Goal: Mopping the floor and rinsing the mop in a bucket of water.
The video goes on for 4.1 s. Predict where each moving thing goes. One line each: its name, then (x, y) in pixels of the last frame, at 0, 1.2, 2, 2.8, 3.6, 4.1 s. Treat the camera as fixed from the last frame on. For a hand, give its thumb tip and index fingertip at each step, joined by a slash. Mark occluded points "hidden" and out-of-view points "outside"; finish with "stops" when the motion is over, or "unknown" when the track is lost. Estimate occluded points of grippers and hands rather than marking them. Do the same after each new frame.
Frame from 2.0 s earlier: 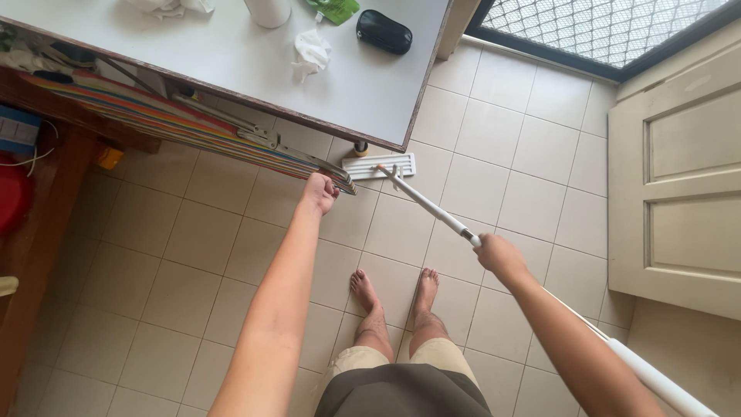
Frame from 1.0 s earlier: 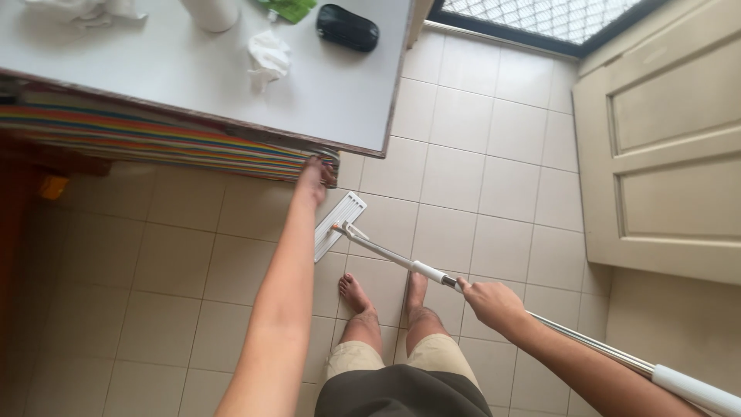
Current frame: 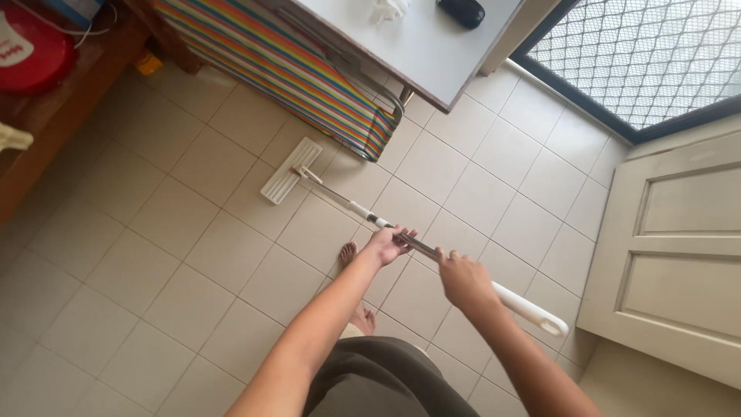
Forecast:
white flat mop with metal handle: (382, 224) (231, 149) (248, 163) (140, 172) (226, 271) (87, 204)
left hand: (400, 226)/(401, 227) (277, 178)/(281, 163) (314, 172)/(310, 167) (188, 196)/(190, 183) (294, 290)/(292, 288) (146, 231)/(153, 219)
right hand: (454, 274)/(446, 249) (287, 187)/(285, 173) (328, 184)/(328, 180) (198, 211)/(191, 191) (313, 332)/(306, 303) (144, 248)/(143, 240)

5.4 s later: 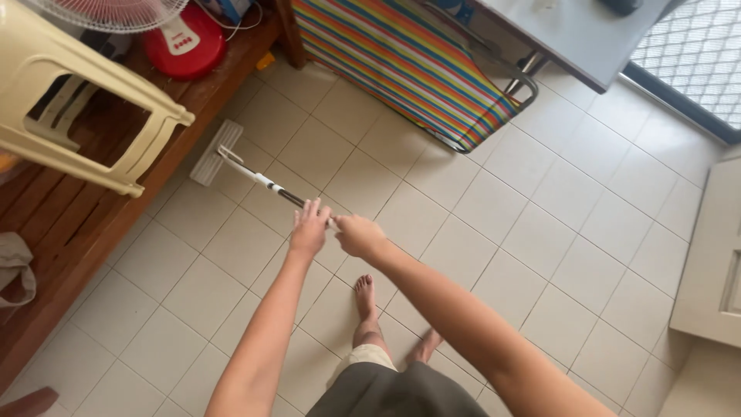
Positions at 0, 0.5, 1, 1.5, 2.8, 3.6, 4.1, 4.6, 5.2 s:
white flat mop with metal handle: (288, 197) (340, 224) (459, 310) (367, 254) (456, 315) outside outside outside outside
left hand: (326, 221)/(326, 215) (384, 248)/(382, 233) (501, 342)/(493, 324) (384, 279)/(380, 259) (448, 329)/(445, 300) outside outside outside outside
right hand: (338, 238)/(335, 225) (411, 272)/(405, 252) (550, 396)/(543, 371) (404, 317)/(409, 308) outside/(515, 401) outside outside outside outside

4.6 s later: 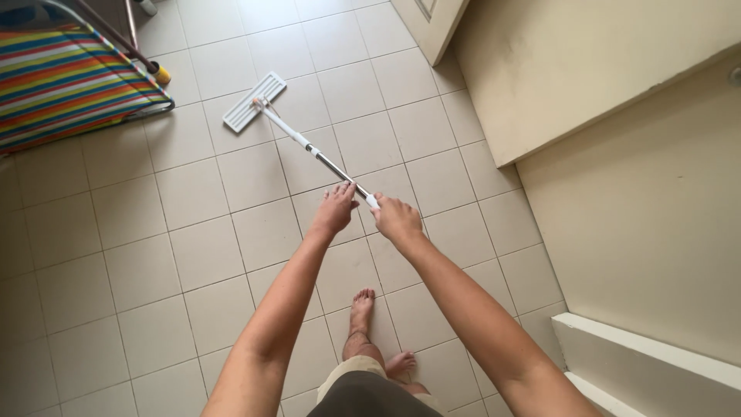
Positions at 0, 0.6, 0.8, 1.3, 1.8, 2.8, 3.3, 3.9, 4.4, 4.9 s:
white flat mop with metal handle: (325, 161) (484, 252) (525, 280) (460, 208) (521, 260) (544, 257) (663, 384) (599, 247) (626, 281) (644, 291)
left hand: (355, 201)/(353, 181) (508, 280)/(500, 274) (546, 308)/(540, 303) (460, 240)/(464, 218) (504, 268)/(500, 233) (547, 284)/(558, 266) (654, 401)/(649, 399) (590, 281)/(606, 263) (597, 299)/(603, 272) (626, 303)/(620, 293)
right hand: (373, 209)/(377, 200) (567, 330)/(565, 315) (609, 369)/(605, 352) (491, 267)/(495, 266) (609, 359)/(605, 338) (614, 345)/(613, 330) outside (632, 312)/(637, 305) (733, 387)/(727, 369) outside

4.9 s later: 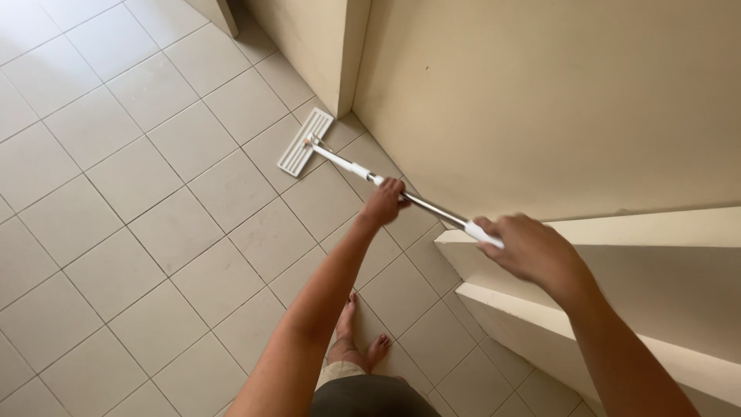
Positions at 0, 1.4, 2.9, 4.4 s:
white flat mop with metal handle: (387, 185) (180, 167) (55, 180) outside
left hand: (409, 203)/(402, 196) (214, 164)/(199, 163) (121, 138)/(129, 139) outside
right hand: (480, 247)/(478, 229) (215, 109)/(217, 94) (93, 86)/(87, 84) outside

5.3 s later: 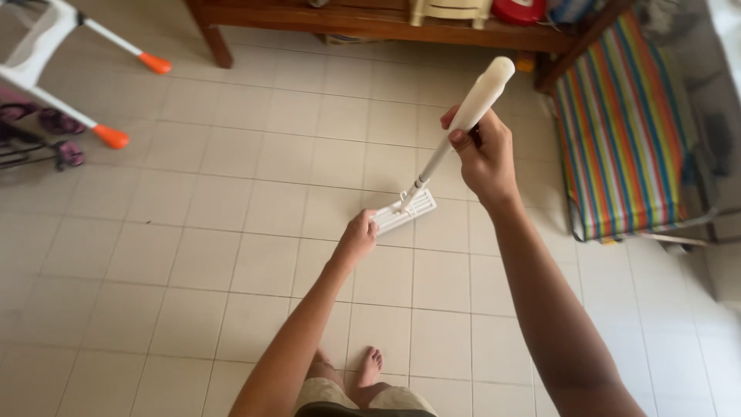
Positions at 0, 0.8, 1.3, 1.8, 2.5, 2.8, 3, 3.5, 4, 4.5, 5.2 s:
white flat mop with metal handle: (431, 169) (72, 279) outside outside outside outside outside outside outside outside outside
left hand: (377, 225)/(375, 214) (153, 277)/(150, 282) outside outside outside outside outside outside outside outside outside
right hand: (453, 128)/(450, 120) outside outside outside outside outside outside outside unknown

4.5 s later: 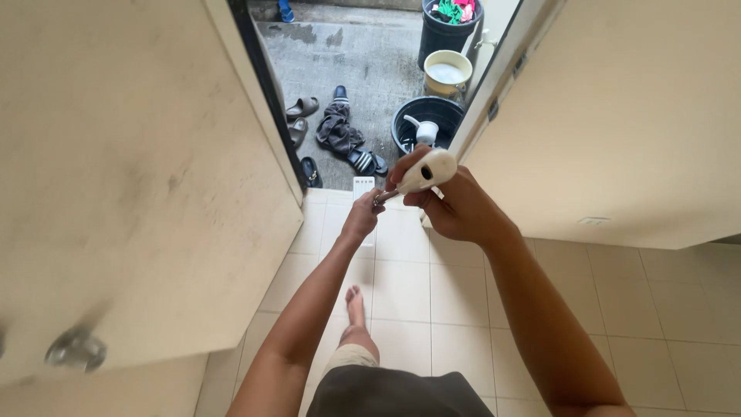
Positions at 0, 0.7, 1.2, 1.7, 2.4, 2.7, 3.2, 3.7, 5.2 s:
white flat mop with metal handle: (388, 195) (381, 110) (396, 101) (418, 51) outside outside outside outside (458, 12)
left hand: (381, 206)/(382, 195) (376, 137)/(379, 127) (388, 134)/(391, 128) (407, 103)/(409, 97) (414, 19)/(414, 10) outside outside (431, 9)/(434, 9) (454, 52)/(454, 57)
right hand: (416, 196)/(398, 179) (391, 87)/(383, 67) (416, 73)/(406, 56) outside outside outside outside outside outside

